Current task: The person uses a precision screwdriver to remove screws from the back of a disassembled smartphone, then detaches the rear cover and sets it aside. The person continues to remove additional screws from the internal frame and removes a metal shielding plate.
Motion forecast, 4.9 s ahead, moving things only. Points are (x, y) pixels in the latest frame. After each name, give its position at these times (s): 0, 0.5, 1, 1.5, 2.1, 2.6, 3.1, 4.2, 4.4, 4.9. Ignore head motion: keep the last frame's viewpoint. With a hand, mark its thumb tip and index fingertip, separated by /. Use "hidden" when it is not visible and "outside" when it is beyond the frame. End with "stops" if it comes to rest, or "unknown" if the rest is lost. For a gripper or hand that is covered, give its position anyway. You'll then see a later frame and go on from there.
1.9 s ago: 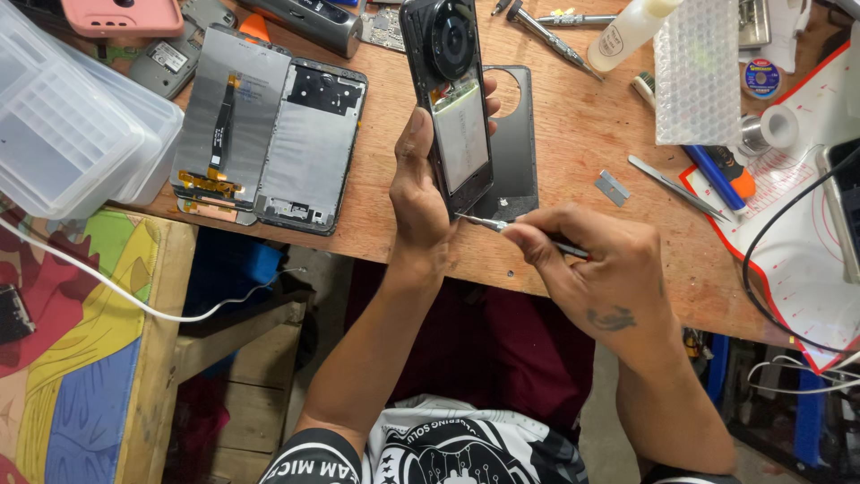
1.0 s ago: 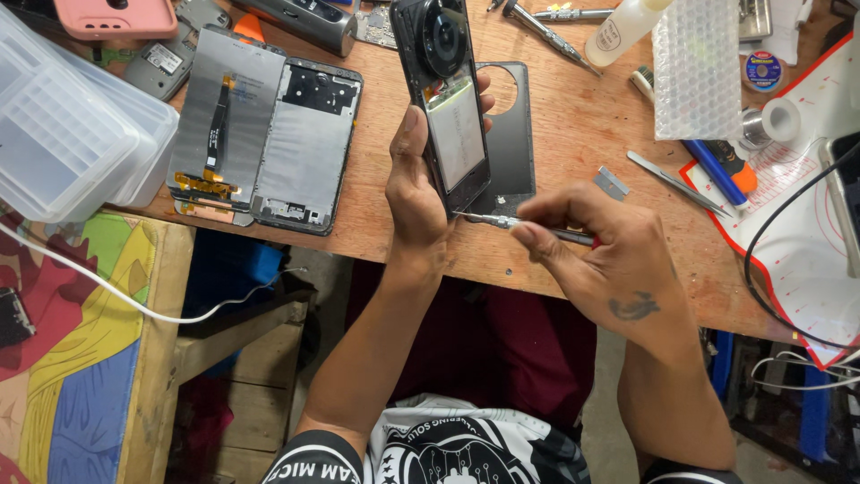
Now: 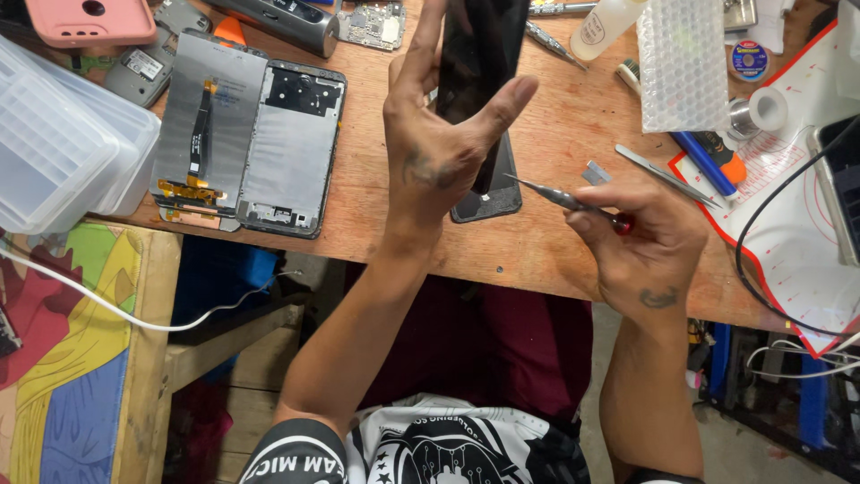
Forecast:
black smartphone with exposed battery: (478, 74) (489, 58) (453, 64) (456, 77) (463, 89) (462, 89) (456, 89) (454, 85) (452, 84) (445, 85)
precision screwdriver with red cap: (570, 202) (549, 181) (546, 204) (547, 201) (541, 206) (533, 205) (532, 202) (533, 193) (530, 192) (542, 192)
left hand: (530, 86)/outside (546, 80)/outside (401, 37)/(486, 26) (417, 68)/(492, 55) (437, 124)/(493, 59) (441, 122)/(489, 60) (435, 120)/(488, 60) (436, 121)/(483, 55) (435, 120)/(482, 53) (428, 119)/(470, 51)
right hand: (569, 209)/(587, 194) (549, 192)/(559, 175) (540, 210)/(559, 198) (542, 204)/(558, 195) (537, 203)/(551, 197) (516, 198)/(538, 202) (517, 195)/(532, 192) (517, 191)/(543, 154) (509, 207)/(543, 158) (527, 200)/(542, 184)

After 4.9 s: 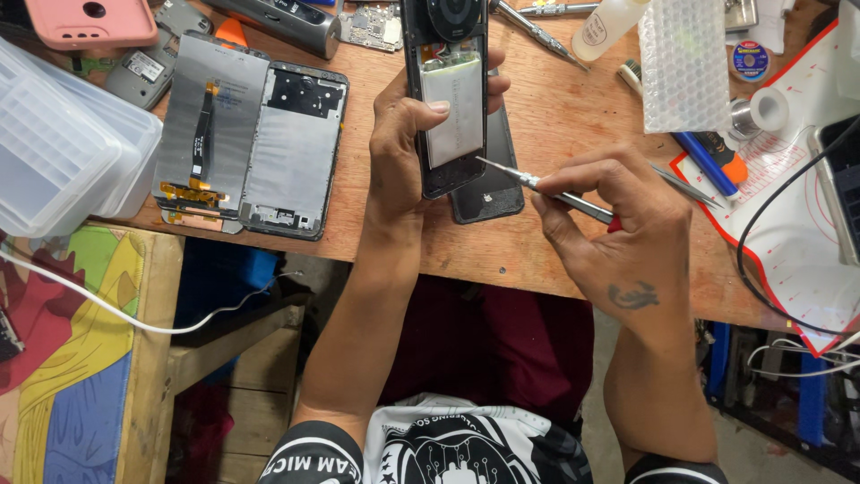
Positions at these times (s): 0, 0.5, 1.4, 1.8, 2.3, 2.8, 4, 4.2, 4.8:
black smartphone with exposed battery: (450, 81) (454, 82) (448, 80) (441, 77) (451, 82) (448, 80) (494, 71) (505, 70) (404, 76)
precision screwdriver with red cap: (548, 190) (534, 188) (552, 185) (553, 189) (550, 195) (546, 192) (570, 199) (559, 180) (543, 168)
left hand: (433, 116)/(476, 46) (439, 122)/(485, 52) (432, 117)/(477, 44) (423, 108)/(475, 44) (437, 121)/(480, 45) (435, 120)/(477, 46) (553, 101)/outside (560, 98)/outside (402, 64)/(417, 6)
right hand: (533, 197)/(549, 181) (533, 183)/(546, 181) (543, 196)/(550, 182) (547, 200)/(555, 181) (540, 196)/(546, 196) (542, 190)/(554, 138) (566, 205)/(587, 192) (553, 193)/(566, 177) (541, 173)/(544, 157)

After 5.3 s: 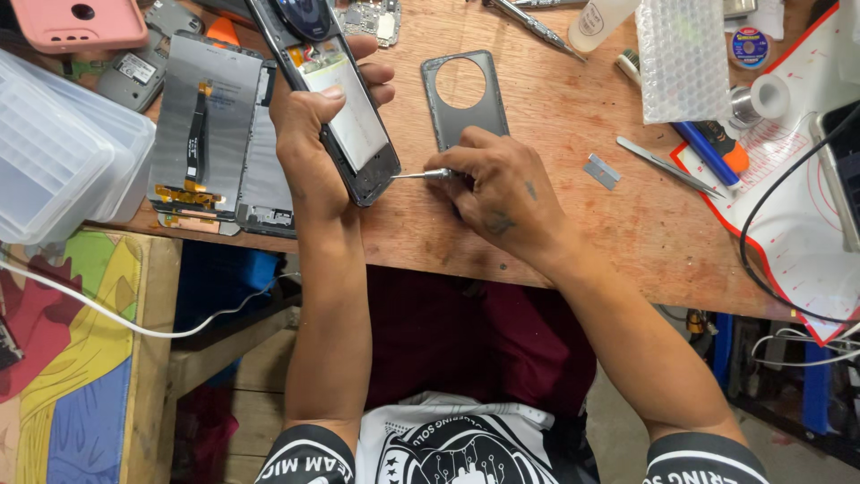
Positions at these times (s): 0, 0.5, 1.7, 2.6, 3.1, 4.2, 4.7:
black smartphone with exposed battery: (333, 86) (335, 101) (394, 167) (411, 155) (420, 151) (451, 103) (508, 94)
precision screwdriver with red cap: (446, 172) (489, 145) (531, 228) (519, 230) (535, 226) (573, 185) (559, 201)
left hand: (326, 97)/(343, 32) (331, 116)/(355, 49) (401, 208)/(423, 127) (423, 206)/(448, 128) (427, 199)/(459, 127) (483, 139)/(445, 11) (564, 104)/outside
right hand: (436, 178)/(433, 167) (473, 147)/(465, 135) (522, 234)/(527, 217) (522, 243)/(506, 234) (514, 232)/(526, 211) (568, 202)/(587, 179) (557, 211)/(572, 188)

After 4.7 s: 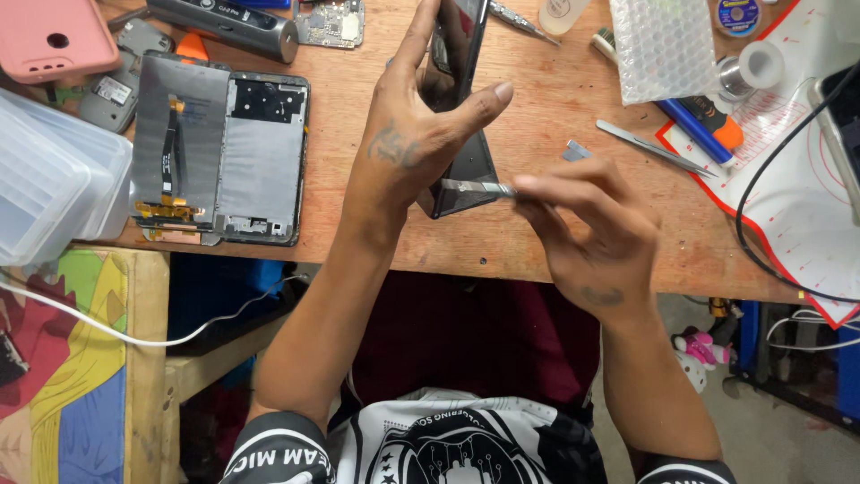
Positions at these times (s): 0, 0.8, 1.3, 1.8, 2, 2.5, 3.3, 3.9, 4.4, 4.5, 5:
black smartphone with exposed battery: (457, 87) (389, 114) (371, 150) (390, 155) (393, 155) (398, 153) (418, 137) (452, 110) (396, 116) (390, 129) (383, 164)
precision screwdriver with red cap: (516, 192) (533, 178) (494, 200) (494, 203) (485, 200) (501, 200) (533, 176) (501, 196) (539, 169) (529, 176) (499, 195)
left hand: (511, 93)/outside (380, 86)/(434, 93) (341, 118)/(409, 121) (367, 124)/(425, 131) (366, 120)/(426, 128) (352, 114)/(426, 119) (432, 110)/(406, 51) (502, 104)/(465, 85) (373, 63)/(427, 97) (342, 82)/(416, 100) (328, 116)/(410, 130)
right hand: (518, 202)/(525, 178) (523, 189)/(541, 171) (482, 205)/(493, 192) (490, 201)/(495, 204) (485, 205)/(471, 199) (491, 207)/(498, 176) (520, 189)/(544, 168) (500, 211)/(506, 188) (531, 180)/(551, 169) (521, 188)/(539, 172) (490, 198)/(502, 189)

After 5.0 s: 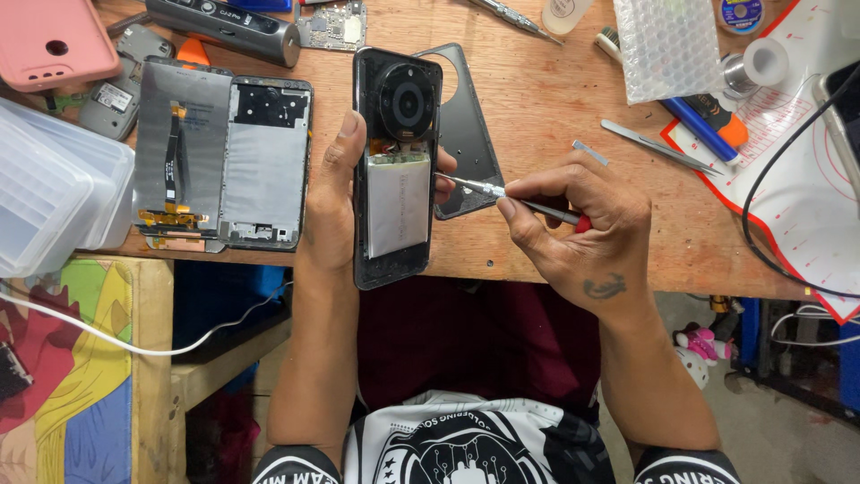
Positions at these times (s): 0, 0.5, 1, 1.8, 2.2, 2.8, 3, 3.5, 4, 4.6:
black smartphone with exposed battery: (396, 167) (406, 174) (415, 179) (415, 171) (462, 148) (458, 136) (423, 147) (405, 194) (404, 200) (417, 204)
precision screwdriver with red cap: (513, 198) (512, 195) (521, 199) (542, 189) (529, 197) (547, 194) (561, 180) (527, 197) stops
left hand: (342, 119)/(423, 132) (362, 129)/(435, 139) (371, 132)/(441, 146) (407, 121)/(447, 129) (504, 125)/(469, 71) (493, 109)/(469, 56) (387, 98)/(449, 104) (350, 149)/(434, 147) (353, 156)/(430, 152) (378, 163)/(443, 161)
right hand: (504, 200)/(516, 191) (514, 193)/(518, 199) (511, 199)/(537, 147) (540, 204)/(544, 194) (529, 222)/(542, 203) (549, 213)/(565, 191) (553, 189)/(569, 170) (519, 199)/(528, 186) (516, 201)/(523, 190) (516, 189)/(529, 189)

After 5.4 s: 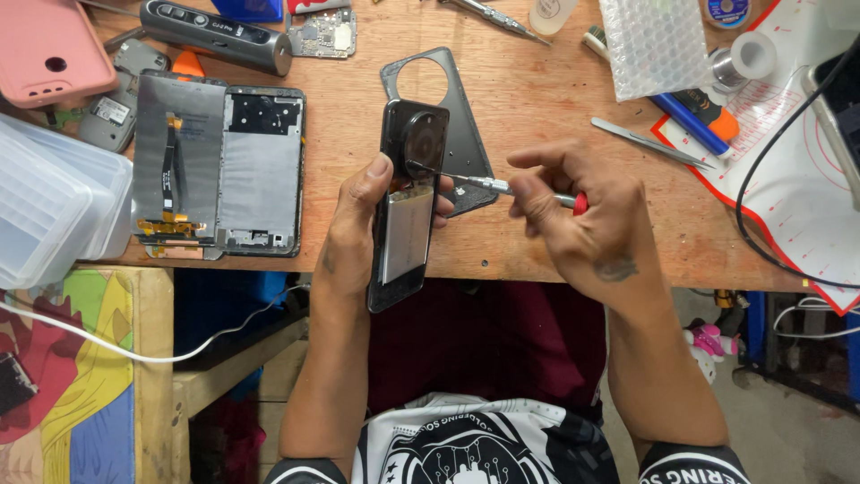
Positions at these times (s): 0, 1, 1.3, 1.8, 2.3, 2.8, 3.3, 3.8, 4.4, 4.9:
black smartphone with exposed battery: (407, 204) (460, 161) (467, 162) (429, 154) (402, 194) (402, 197) (468, 167) (432, 155) (408, 214) (407, 224)
precision screwdriver with red cap: (513, 188) (587, 184) (563, 181) (576, 160) (522, 189) (526, 185) (549, 192) (557, 161) (535, 183) (527, 191)
left hand: (374, 156)/(436, 161) (471, 197)/(446, 86) (472, 200)/(446, 82) (440, 181)/(436, 101) (402, 212)/(446, 166) (409, 215)/(437, 155) (462, 205)/(445, 76) (435, 179)/(443, 83) (403, 233)/(447, 179) (405, 239)/(444, 191)
right hand: (522, 190)/(523, 161) (586, 197)/(616, 180) (548, 191)/(572, 175) (565, 185)/(595, 160) (514, 200)/(522, 178) (520, 186)/(529, 176) (537, 198)/(555, 180) (555, 182)/(575, 158) (525, 184)/(538, 172) (523, 193)/(530, 180)

